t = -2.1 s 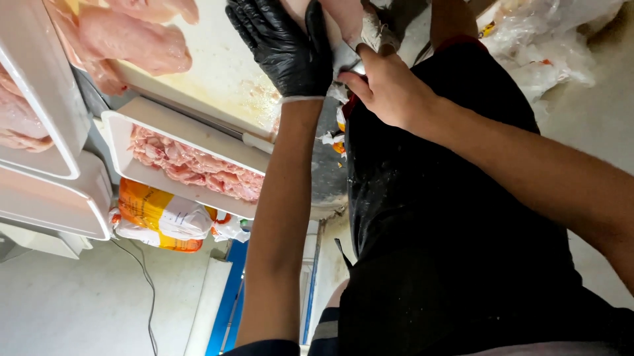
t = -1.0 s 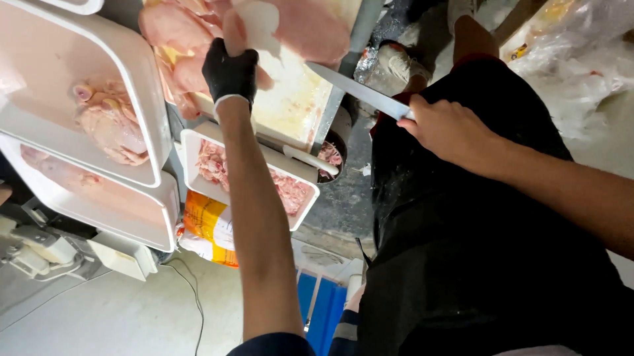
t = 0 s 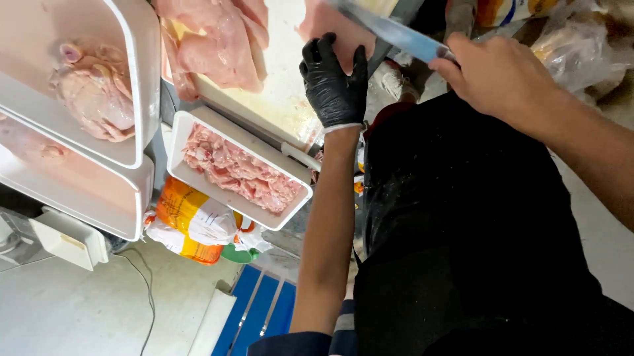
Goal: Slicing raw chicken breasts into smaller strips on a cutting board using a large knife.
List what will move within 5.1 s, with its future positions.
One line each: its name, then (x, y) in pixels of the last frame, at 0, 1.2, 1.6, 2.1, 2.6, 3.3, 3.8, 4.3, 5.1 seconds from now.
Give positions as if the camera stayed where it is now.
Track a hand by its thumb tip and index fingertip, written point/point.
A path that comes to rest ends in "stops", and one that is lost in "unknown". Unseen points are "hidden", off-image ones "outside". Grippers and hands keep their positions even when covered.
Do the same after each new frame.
large kitchen knife: (408, 41) (403, 10) (402, 22) (396, 45) (392, 55) (386, 69) (472, 56) outside (442, 8)
broad chicken breast piece: (337, 30) (349, 11) (349, 11) (349, 11) (349, 11) (349, 11) outside (337, 15) (224, 42)
rounded chicken breast slice: hidden hidden hidden hidden hidden (311, 53) (199, 7) stops
small narrow chicken strip: (180, 74) (180, 74) (180, 74) (180, 74) (180, 74) (180, 74) (180, 74) (180, 74) (245, 83)
left hand: (359, 49)/(331, 35) (362, 18)/(311, 10) (362, 21)/(318, 13) (358, 21)/(306, 16) (365, 17)/(299, 11) (308, 53)/(295, 56) (354, 3)/outside (336, 3)/outside (238, 70)/(219, 65)
right hand: (438, 65)/(455, 59) (424, 29)/(443, 27) (407, 36)/(431, 38) (399, 58)/(413, 58) (394, 70)/(414, 67) (409, 89)/(425, 85) (506, 71)/(531, 68) (551, 15)/(584, 15) (480, 26)/(509, 34)

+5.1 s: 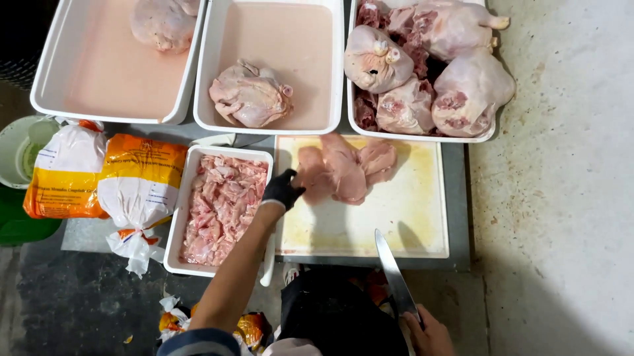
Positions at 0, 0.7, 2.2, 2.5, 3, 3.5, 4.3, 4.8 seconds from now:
large kitchen knife: (398, 285) (374, 284) (335, 241) (330, 236) (328, 245) (328, 255) (360, 285) (364, 289)
small narrow chicken strip: (303, 196) (308, 229) hidden (309, 213) (309, 213) (309, 213) (310, 228) (303, 233)
left hand: (303, 188)/(297, 174) (306, 217)/(307, 206) (314, 223)/(303, 202) (316, 224)/(303, 203) (314, 228)/(300, 205) (309, 226)/(297, 203) (302, 221)/(293, 216) (284, 214)/(295, 214)
right hand: (406, 307)/(408, 323) (383, 306)/(388, 321) (348, 263)/(341, 238) (339, 259)/(336, 232) (335, 266)/(331, 239) (336, 278)/(331, 250) (372, 319)/(367, 283) (372, 322)/(371, 284)

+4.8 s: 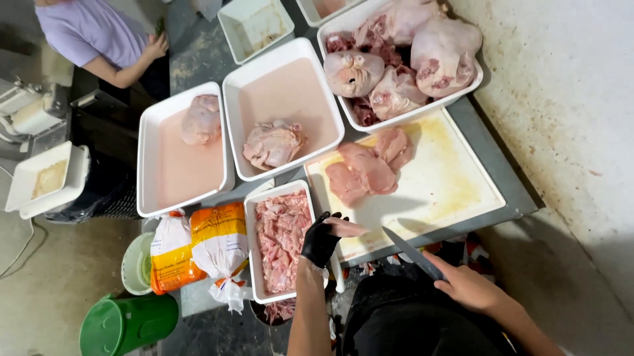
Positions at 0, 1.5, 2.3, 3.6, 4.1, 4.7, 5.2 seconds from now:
large kitchen knife: (418, 258) (443, 261) (464, 264) (453, 274) (434, 256) (421, 253) (419, 250)
bunch of sliced chicken fillets: (394, 148) (398, 142) (413, 146) (381, 179) (377, 199) (363, 191) (366, 183)
left hand: (326, 221)/(334, 217) (408, 142)/(394, 127) (416, 131)/(413, 136) (386, 157)/(377, 165) (380, 210)/(388, 190) (374, 193)/(337, 169) (371, 185)/(324, 174)
right hand: (437, 285)/(424, 252) (463, 284)/(451, 258) (487, 287)/(470, 258) (472, 300)/(458, 271) (449, 283)/(443, 254) (430, 275)/(428, 249) (428, 271)/(427, 246)

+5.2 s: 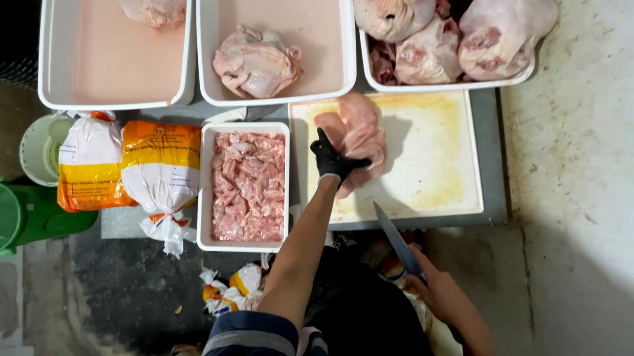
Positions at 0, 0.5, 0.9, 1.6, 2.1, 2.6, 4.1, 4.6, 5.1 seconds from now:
large kitchen knife: (402, 249) (416, 232) (412, 223) (428, 218) (443, 233) (444, 238) (427, 231) (422, 222) (430, 225)
broad chicken breast piece: (329, 127) (330, 112) (346, 131) (376, 165) (402, 182) (380, 119) (396, 151) (412, 152) (426, 159)
bunch of sliced chicken fillets: (363, 153) (369, 149) (369, 149) (369, 149) (369, 149) (369, 149) (385, 156) (402, 155) (415, 148)
long chicken fillet: (358, 110) (358, 110) (358, 110) (358, 110) (358, 110) (358, 110) (358, 110) (358, 110) (378, 117)
left hand: (369, 159)/(316, 127) (355, 121)/(308, 111) (349, 124)/(328, 120) (367, 180)/(361, 151) (390, 186)/(383, 183) (382, 136)/(363, 113) (379, 167)/(357, 118) (387, 168)/(368, 121) (385, 100)/(358, 105)
right hand: (408, 276)/(411, 245) (420, 264)/(425, 232) (415, 246)/(419, 221) (431, 243)/(432, 217) (446, 256)/(448, 230) (446, 261)/(449, 236) (434, 258)/(434, 230) (428, 248)/(431, 222) (433, 248)/(437, 223)

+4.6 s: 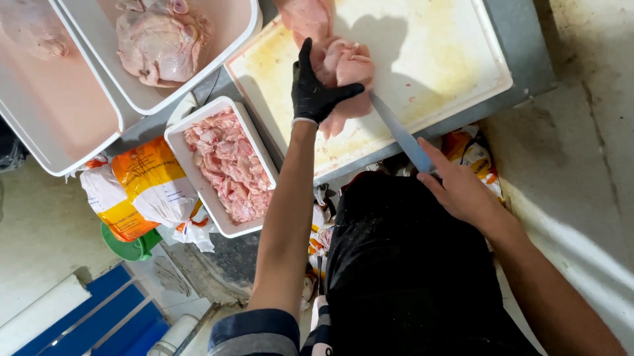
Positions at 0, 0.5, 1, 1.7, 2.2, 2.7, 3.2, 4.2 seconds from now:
large kitchen knife: (409, 145) (419, 146) (419, 140) (417, 139) (423, 137) (431, 142) (411, 127) (405, 125)
broad chicken breast piece: (354, 71) (369, 77) (369, 77) (369, 77) hidden hidden hidden hidden
bunch of sliced chicken fillets: (343, 81) (346, 71) (346, 71) (346, 71) (346, 71) (358, 78) (375, 74) (368, 57)
long chicken fillet: (305, 18) (322, 25) (294, 56) (260, 94) (379, 65) (390, 80) (398, 69) (382, 64)
left hand: (357, 88)/(309, 40) (311, 3)/(294, 22) unknown
right hand: (421, 177)/(423, 139) (426, 175)/(430, 138) (422, 170)/(429, 135) (426, 170)/(426, 134) (435, 167)/(435, 130) (438, 169)/(443, 135) (410, 152)/(424, 118) (411, 153)/(416, 115)

